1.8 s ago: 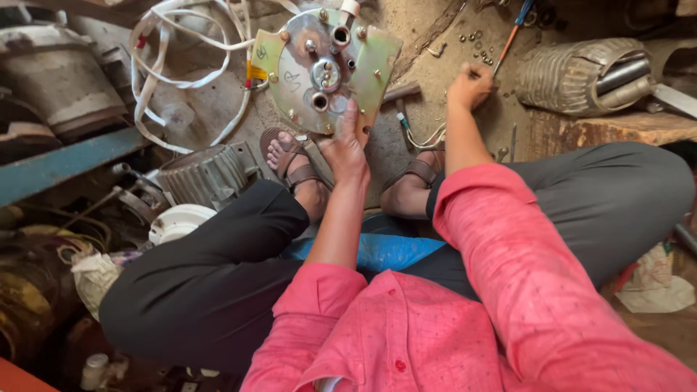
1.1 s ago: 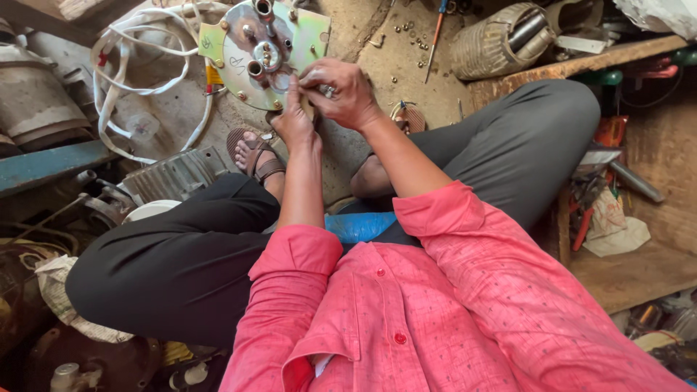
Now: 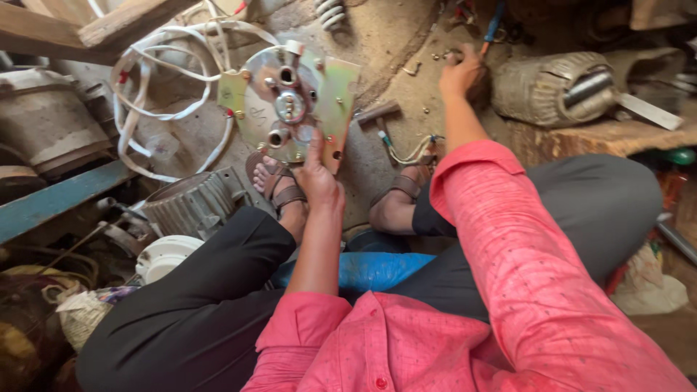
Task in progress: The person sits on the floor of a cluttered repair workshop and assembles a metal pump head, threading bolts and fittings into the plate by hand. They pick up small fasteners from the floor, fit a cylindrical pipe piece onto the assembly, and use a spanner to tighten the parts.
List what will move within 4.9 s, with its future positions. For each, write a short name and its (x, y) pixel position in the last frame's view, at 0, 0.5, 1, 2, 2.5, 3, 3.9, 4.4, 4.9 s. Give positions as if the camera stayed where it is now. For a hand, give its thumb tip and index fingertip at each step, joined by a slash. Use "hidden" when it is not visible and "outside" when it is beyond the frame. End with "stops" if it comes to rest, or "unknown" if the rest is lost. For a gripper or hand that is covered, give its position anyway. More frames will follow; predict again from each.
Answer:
metal pump head with plate: (289, 106) (299, 109) (272, 102) (282, 107) (278, 110) (272, 115) (262, 117) (268, 114) (272, 113)
left hand: (315, 136)/(316, 131) (319, 144)/(308, 134) (292, 123)/(299, 118) (302, 128)/(302, 118) (299, 132)/(302, 122) (294, 137)/(300, 128) (282, 148)/(291, 143) (289, 149)/(291, 141) (291, 147)/(285, 135)
right hand: (448, 38)/(458, 25) (449, 31)/(457, 20) (317, 149)/(316, 135) (320, 154)/(320, 138) (326, 118)/(323, 105) (311, 122)/(309, 112) (427, 104)/(467, 92) (438, 92)/(470, 59) (428, 96)/(445, 77)

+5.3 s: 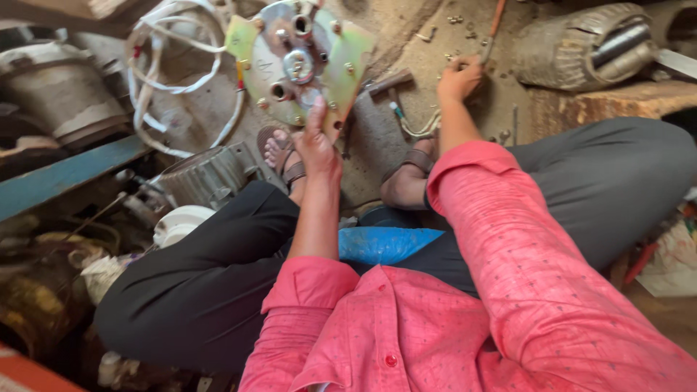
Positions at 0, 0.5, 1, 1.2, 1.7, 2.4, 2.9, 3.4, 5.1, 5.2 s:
metal pump head with plate: (298, 65) (296, 66) (296, 67) (297, 64) (292, 56) (294, 62) (295, 65) (303, 65) (283, 65) (281, 65)
small metal nut: hidden hidden hidden (463, 60) (331, 93) hidden hidden hidden hidden hidden
left hand: (317, 99)/(315, 90) (315, 101)/(312, 93) (315, 100)/(311, 91) (317, 94)/(316, 88) (312, 82)/(317, 78) (316, 88)/(319, 84) (316, 99)/(316, 92) (320, 100)/(309, 88) (305, 94)/(311, 94) (304, 93)/(311, 95)
right hand: (458, 44)/(465, 45) (460, 49)/(464, 40) (458, 49)/(460, 42) (461, 31)/(465, 33) (335, 99)/(330, 85) (390, 44)/(385, 46) (445, 45)/(460, 43) (443, 36)/(457, 41) (367, 35)/(371, 17) (421, 10)/(425, 9)

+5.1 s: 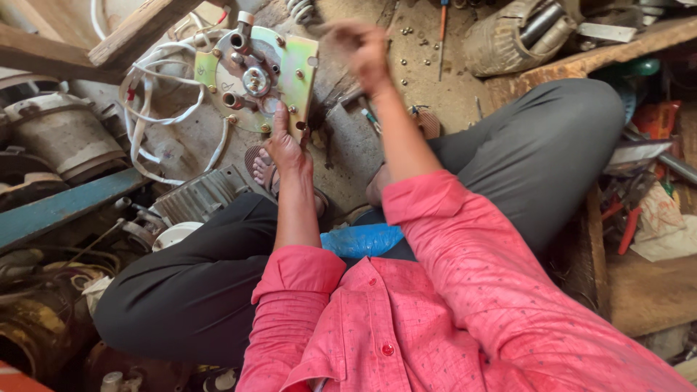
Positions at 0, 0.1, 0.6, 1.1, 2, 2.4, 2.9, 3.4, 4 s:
metal pump head with plate: (256, 81) (254, 80) (262, 77) (264, 70) (277, 69) (276, 74) stops
small metal nut: hidden hidden (403, 76) (373, 86) (301, 108) hidden hidden hidden hidden
left hand: (278, 103)/(285, 104) (278, 102)/(285, 105) (283, 100)/(289, 99) (286, 89)/(284, 82) (292, 85)/(293, 79) (290, 87)/(292, 81) (292, 88)/(291, 82) (294, 90)/(292, 83) (292, 97)/(286, 92)
right hand: (323, 40)/(324, 25) (369, 17)/(373, 16) (394, 60)/(401, 58) unknown

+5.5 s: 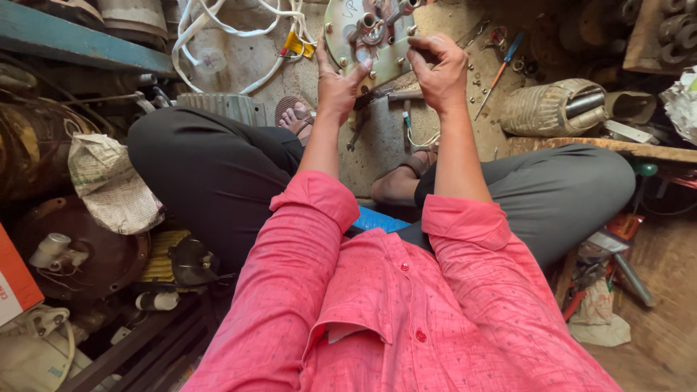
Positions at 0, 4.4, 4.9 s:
metal pump head with plate: (369, 33) (352, 69) (357, 75)
left hand: (373, 60)/(325, 29) (357, 64)/(323, 38) (357, 65)/(340, 48)

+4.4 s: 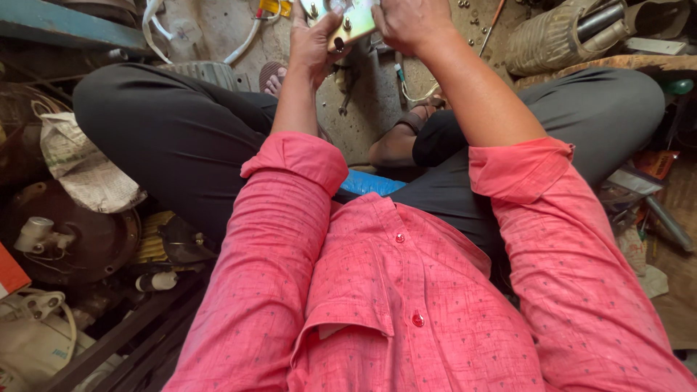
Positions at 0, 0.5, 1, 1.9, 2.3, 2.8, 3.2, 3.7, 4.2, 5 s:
metal pump head with plate: (340, 15) (346, 21) (344, 12) outside outside outside outside outside outside outside
left hand: (343, 6)/outside (344, 8)/outside (342, 6)/outside (350, 14)/(361, 33) (350, 15)/(351, 16) (347, 11)/(353, 16) (347, 11)/(352, 19) (345, 19)/(333, 19) (342, 14)/(335, 8) (339, 4)/outside

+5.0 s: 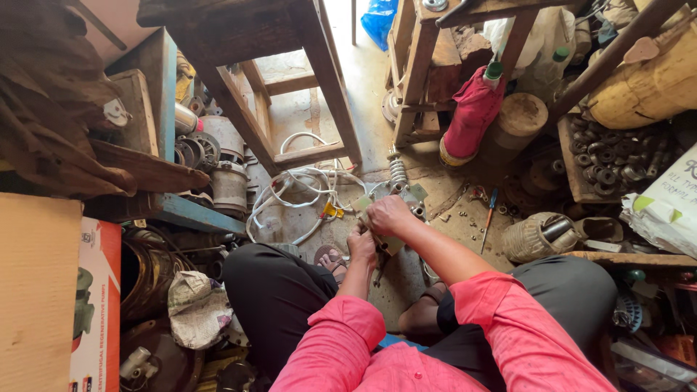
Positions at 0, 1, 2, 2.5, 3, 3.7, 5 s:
metal pump head with plate: (392, 210) (388, 214) (387, 225) (392, 219) (396, 213) stops
left hand: (377, 219)/(372, 212) (359, 228)/(356, 228) (369, 220)/(365, 218) (361, 225)/(362, 222) (368, 225)/(364, 220) (371, 221)/(363, 220) (368, 225)/(360, 225)
right hand: (371, 215)/(378, 217) (385, 196)/(385, 185) (381, 227)/(378, 218) (346, 216)/(350, 217) (354, 226)/(363, 224) (374, 246)/(377, 235) (378, 241)/(376, 230)

